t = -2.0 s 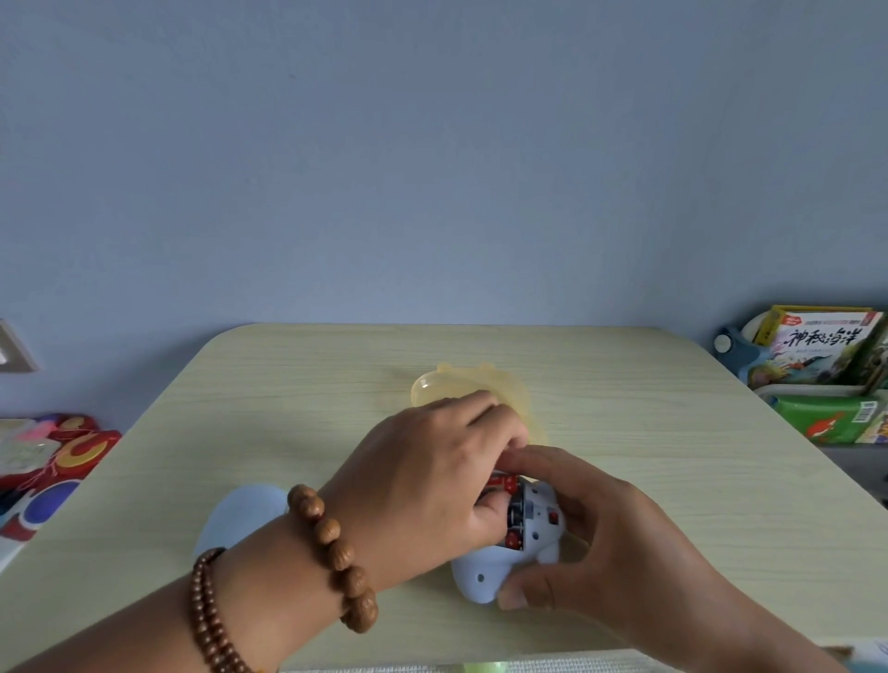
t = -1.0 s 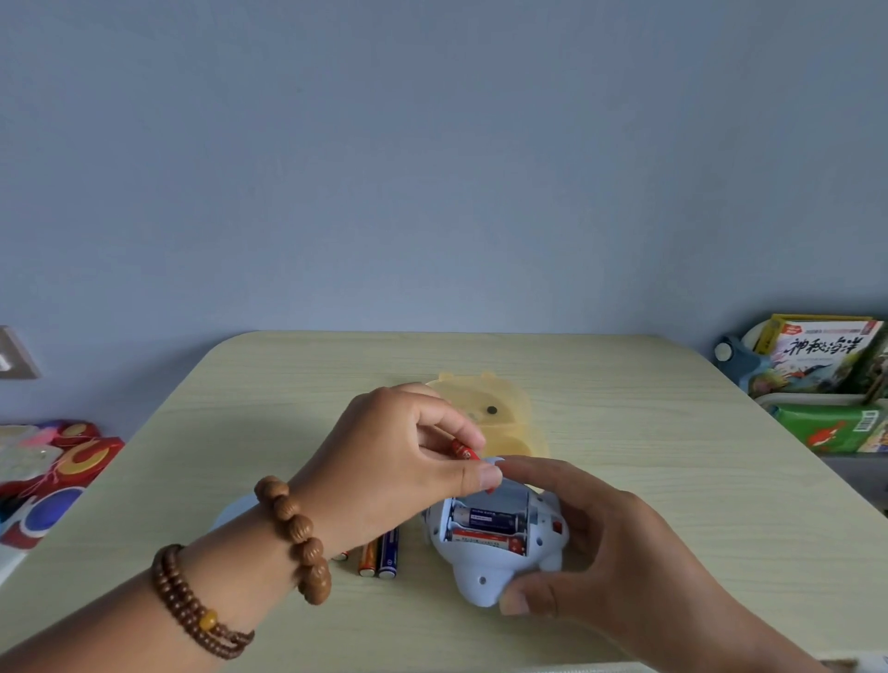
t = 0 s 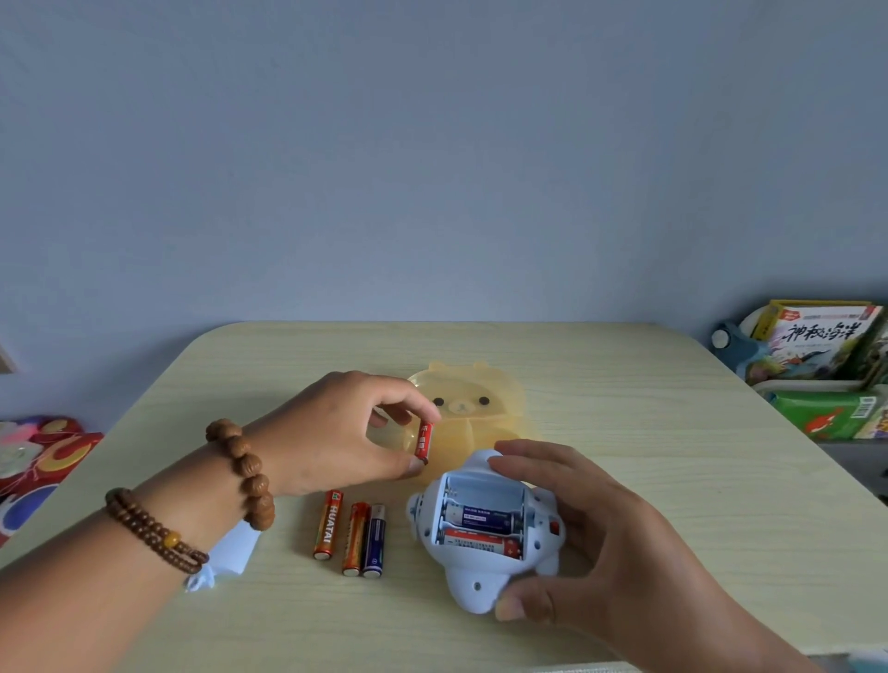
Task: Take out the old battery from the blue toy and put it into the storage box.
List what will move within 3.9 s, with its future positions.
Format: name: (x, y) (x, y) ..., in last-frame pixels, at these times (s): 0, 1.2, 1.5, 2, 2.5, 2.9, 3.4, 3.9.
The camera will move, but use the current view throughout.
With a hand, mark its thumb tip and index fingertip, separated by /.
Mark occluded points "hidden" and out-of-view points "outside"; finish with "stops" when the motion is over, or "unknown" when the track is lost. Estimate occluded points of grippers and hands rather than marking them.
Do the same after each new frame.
light blue plastic toy: (486, 529) (495, 540) (492, 540) (487, 535) (492, 545) (484, 533) (479, 531) (467, 544)
dark blue battery: (481, 519) (497, 528) (508, 535) (507, 532) (473, 514) (534, 448) (452, 402) (443, 426)
left hand: (426, 464)/(445, 418) (465, 612)/(473, 496) (475, 631)/(474, 500) (471, 609)/(473, 497) (467, 609)/(468, 495) (452, 594)/(454, 485) (451, 596)/(452, 483) (431, 609)/(440, 489)
right hand: (499, 630)/(487, 476) (473, 535)/(477, 472) (457, 550)/(482, 474) (479, 541)/(494, 472) (461, 534)/(460, 519) (509, 423)/(506, 395) (423, 438)/(436, 377) (425, 461)/(429, 407)

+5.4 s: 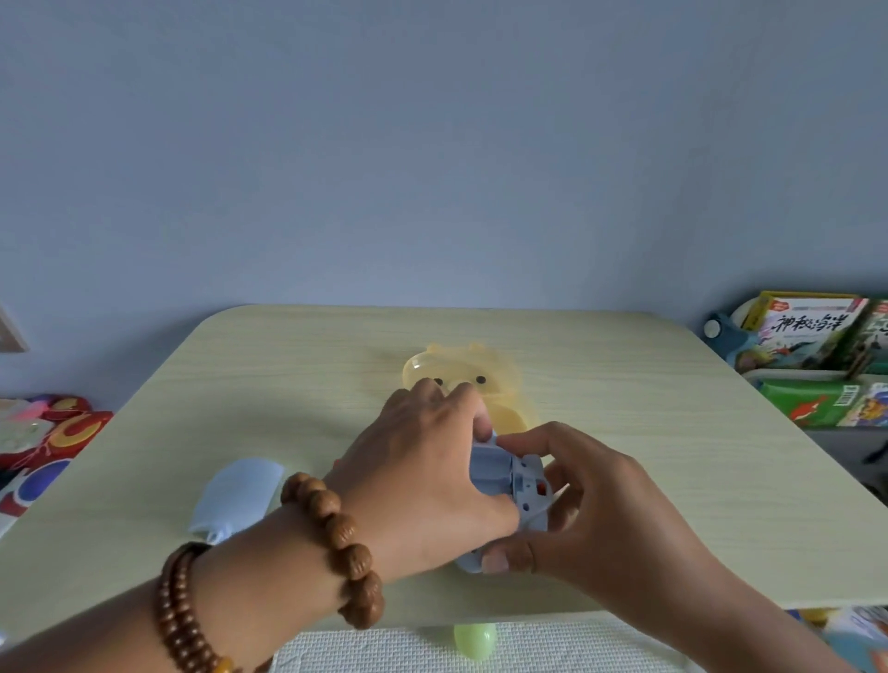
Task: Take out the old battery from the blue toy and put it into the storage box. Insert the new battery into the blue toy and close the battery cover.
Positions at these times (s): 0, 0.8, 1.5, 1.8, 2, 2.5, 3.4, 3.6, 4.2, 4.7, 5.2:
light blue plastic toy: (505, 488) (503, 487) (506, 489) (501, 492) (491, 496) (479, 495) (482, 505) stops
red battery: hidden hidden (494, 507) (483, 503) (466, 461) (432, 375) (458, 422) stops
orange battery: hidden (339, 486) (339, 486) (339, 486) (339, 486) (339, 486) (339, 486) (339, 486) (328, 482) (438, 421) (468, 451)
left hand: (527, 490)/(505, 421) (529, 486)/(495, 414) (531, 495)/(495, 452) (529, 505)/(502, 496) (505, 446)/(488, 450) (454, 395)/(461, 349) (473, 438)/(482, 399) (464, 432)/(467, 387) (338, 514)/(366, 454) (441, 443)/(477, 399) (482, 465)/(503, 438)
right hand: (486, 593)/(491, 469) (482, 597)/(484, 470) (501, 576)/(489, 468) (489, 582)/(489, 464) (488, 589)/(492, 462) (489, 602)/(488, 463) (500, 605)/(499, 457) (494, 602)/(498, 460) (482, 595)/(493, 465) (481, 592)/(496, 465) (479, 586)/(494, 461)

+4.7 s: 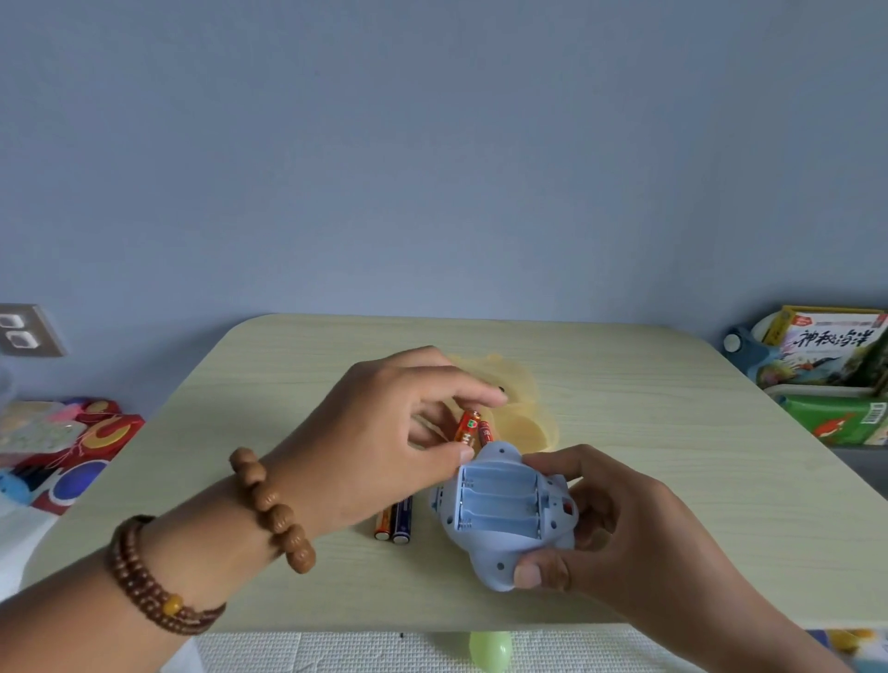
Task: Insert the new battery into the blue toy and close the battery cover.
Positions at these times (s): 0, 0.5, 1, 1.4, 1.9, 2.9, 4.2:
light blue plastic toy: (502, 511) (505, 513) (506, 519) (513, 509) (519, 515) (514, 515) (515, 522)
orange battery: (468, 429) (495, 459) (514, 482) (511, 478) (511, 486) (519, 488) (519, 488)
orange battery: (383, 523) (383, 523) (383, 523) (383, 523) (383, 523) (383, 523) (503, 495)
left hand: (465, 451)/(502, 408) (506, 474)/(527, 447) (522, 489)/(530, 473) (531, 544)/(519, 442) (509, 577)/(503, 459) (373, 564)/(410, 442) (527, 504)/(510, 479)
right hand: (507, 598)/(519, 474) (505, 592)/(517, 470) (513, 591)/(515, 474) (524, 583)/(529, 466) (533, 466)/(537, 472) (534, 578)/(530, 473) (532, 573)/(527, 477)

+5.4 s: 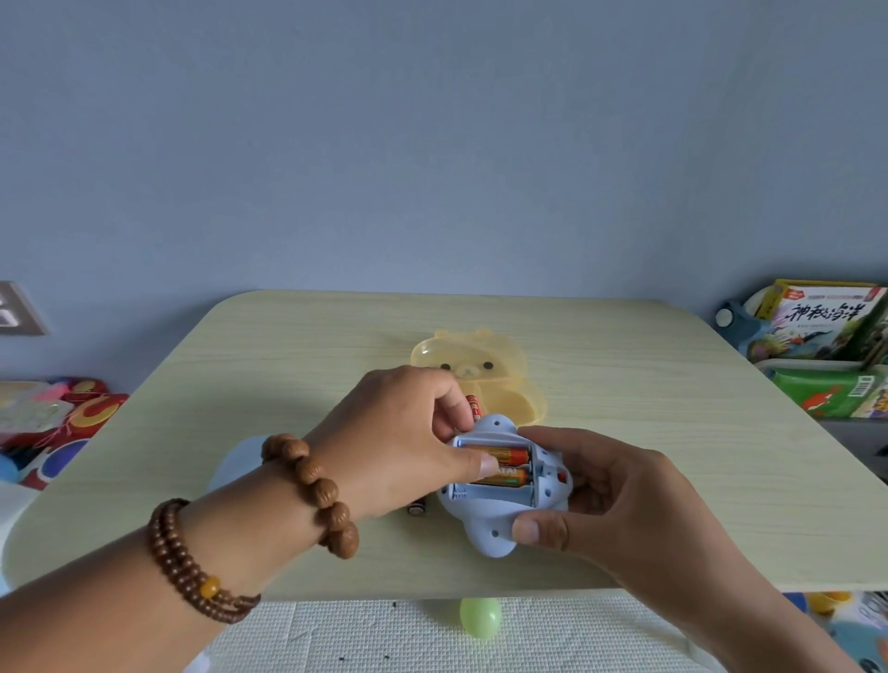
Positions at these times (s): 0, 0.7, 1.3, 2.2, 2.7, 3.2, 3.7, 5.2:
light blue plastic toy: (498, 486) (499, 483) (500, 485) (508, 501) (500, 487) (497, 491) (495, 493) (496, 498)
light blue battery cover: (241, 462) (241, 462) (241, 462) (241, 462) (241, 462) (241, 462) (241, 462) (376, 432)
dark blue battery: (416, 505) (413, 478) (486, 426) (529, 494) (500, 495) (493, 497) (490, 502) (500, 504)
left hand: (503, 463)/(473, 429) (424, 514)/(434, 456) (493, 442)/(501, 414) (534, 494)/(538, 481) (511, 541)/(527, 421) (503, 538)/(506, 433) (501, 544)/(499, 434) (446, 466)/(439, 405)
right hand: (516, 539)/(514, 446) (516, 540)/(513, 446) (515, 538)/(514, 445) (512, 542)/(514, 442) (517, 537)/(510, 447) (521, 481)/(503, 456) (516, 490)/(501, 447) (508, 563)/(496, 451)

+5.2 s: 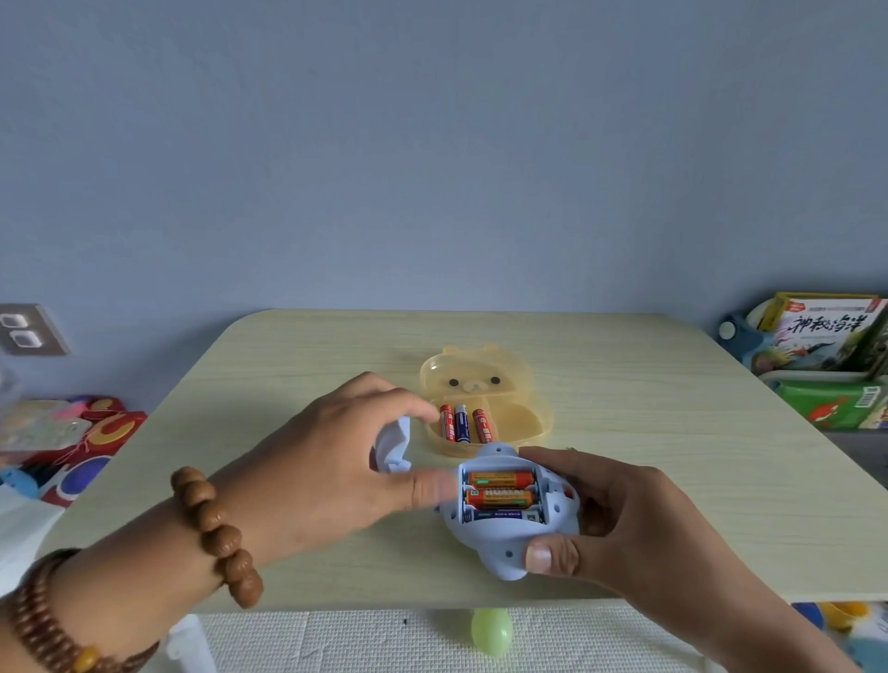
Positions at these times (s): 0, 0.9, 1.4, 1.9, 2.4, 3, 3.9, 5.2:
light blue plastic toy: (506, 508) (506, 507) (508, 509) (521, 518) (513, 517) (512, 513) (512, 513) (503, 509)
light blue battery cover: (393, 444) (450, 425) (469, 423) (532, 457) (507, 478) (507, 479) (501, 483) (491, 476)
left hand: (458, 476)/(449, 418) (430, 401)/(476, 390) (504, 450)/(488, 398) (543, 482)/(549, 393) (535, 546)/(510, 445) (539, 534)/(519, 446) (521, 532)/(513, 448) (512, 517)/(530, 436)
right hand: (519, 570)/(505, 462) (522, 563)/(508, 459) (523, 565)/(509, 458) (520, 558)/(519, 495) (520, 564)/(509, 471) (513, 552)/(510, 459) (551, 449)/(530, 483) (532, 544)/(500, 474)

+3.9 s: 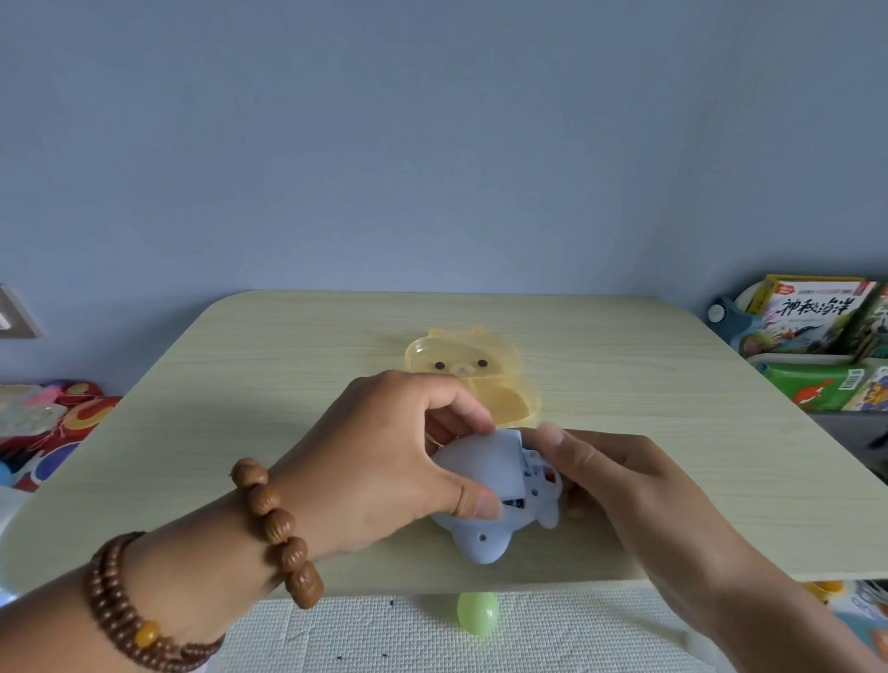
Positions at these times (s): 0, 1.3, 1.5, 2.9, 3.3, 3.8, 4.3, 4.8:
light blue plastic toy: (494, 497) (484, 493) (486, 492) (478, 486) (475, 486) (484, 489) stops
small black-handled screwdriver: hidden hidden hidden (599, 458) (601, 449) (597, 441) (568, 431) (561, 432)
left hand: (502, 516)/(496, 430) (494, 500)/(514, 418) (495, 497)/(514, 421) (500, 523)/(505, 442) (500, 523)/(505, 442) (508, 519)/(513, 438) stops
right hand: (535, 431)/(514, 466) (513, 528)/(482, 457) (514, 520)/(478, 448) (597, 444)/(605, 408) (623, 480)/(629, 478) (634, 443)/(615, 436) (559, 397)/(569, 418) (531, 391)/(552, 400)

